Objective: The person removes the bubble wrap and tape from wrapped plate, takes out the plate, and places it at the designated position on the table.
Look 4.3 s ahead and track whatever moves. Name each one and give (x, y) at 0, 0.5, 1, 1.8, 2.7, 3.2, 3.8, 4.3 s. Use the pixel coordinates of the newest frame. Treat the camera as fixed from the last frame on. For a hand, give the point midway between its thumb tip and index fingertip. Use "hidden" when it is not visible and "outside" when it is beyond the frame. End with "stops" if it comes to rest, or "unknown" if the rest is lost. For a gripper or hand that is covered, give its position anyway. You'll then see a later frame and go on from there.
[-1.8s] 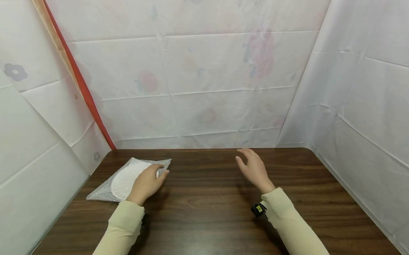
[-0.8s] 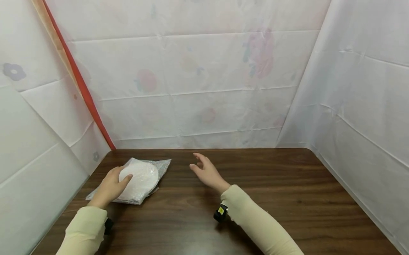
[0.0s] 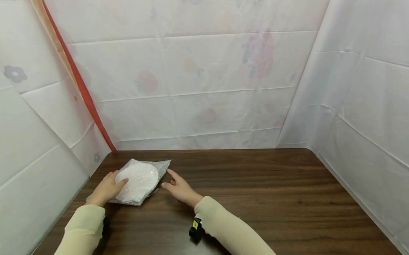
clear bubble wrap sheet: (134, 182) (134, 183) (135, 182) (146, 183) (162, 183) (171, 183) (181, 183) (191, 183)
white patterned plate: (136, 181) (136, 182) (137, 182) (147, 183) (163, 182) (171, 182) (182, 182) (192, 182)
left hand: (116, 176) (117, 177) (117, 178) (127, 181) (145, 180) (154, 180) (165, 180) (175, 180)
right hand: (159, 177) (154, 179) (151, 180) (164, 179) (181, 180) (190, 180) (200, 181) (210, 183)

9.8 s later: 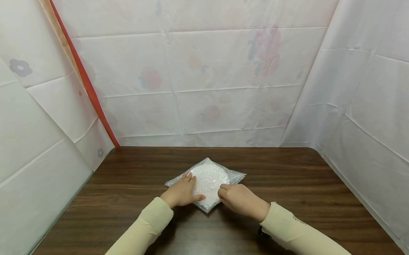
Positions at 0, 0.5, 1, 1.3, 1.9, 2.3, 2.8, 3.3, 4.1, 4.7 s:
right hand: (218, 199) (218, 196) (216, 191) (214, 188) (218, 191) (221, 179) (223, 181) (220, 186) stops

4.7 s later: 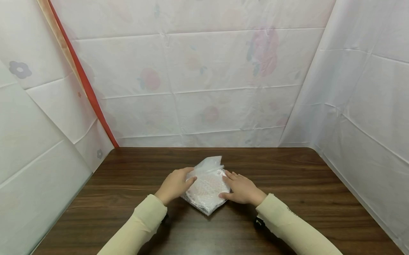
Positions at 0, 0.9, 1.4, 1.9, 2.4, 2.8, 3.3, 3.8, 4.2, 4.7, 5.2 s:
clear bubble wrap sheet: (206, 184) (201, 180) (201, 179) (202, 181) (201, 180) stops
left hand: (189, 174) (177, 162) (174, 161) (173, 159) (185, 166) (189, 170) (188, 169) (185, 169) (183, 169) (183, 173) (183, 169)

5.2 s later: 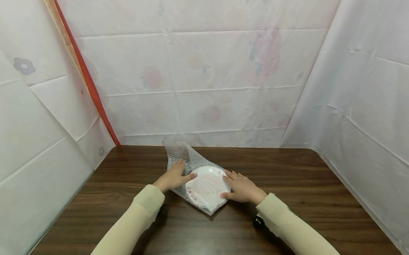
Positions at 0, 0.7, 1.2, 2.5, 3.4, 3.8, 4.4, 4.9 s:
clear bubble wrap sheet: (200, 178) (200, 178) (201, 178) (202, 177) (204, 176) stops
left hand: (184, 168) (189, 183) stops
right hand: (217, 186) (217, 186) (217, 186) (218, 175) (226, 164) (230, 163) (235, 162) (236, 166)

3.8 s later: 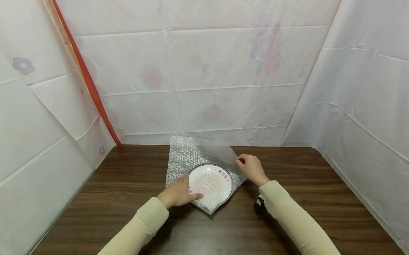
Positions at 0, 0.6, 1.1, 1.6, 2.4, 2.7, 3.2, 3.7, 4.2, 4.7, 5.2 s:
right hand: (230, 162) (236, 161) (237, 165) (238, 160) (222, 165) (219, 170) (216, 172) (216, 174) unknown

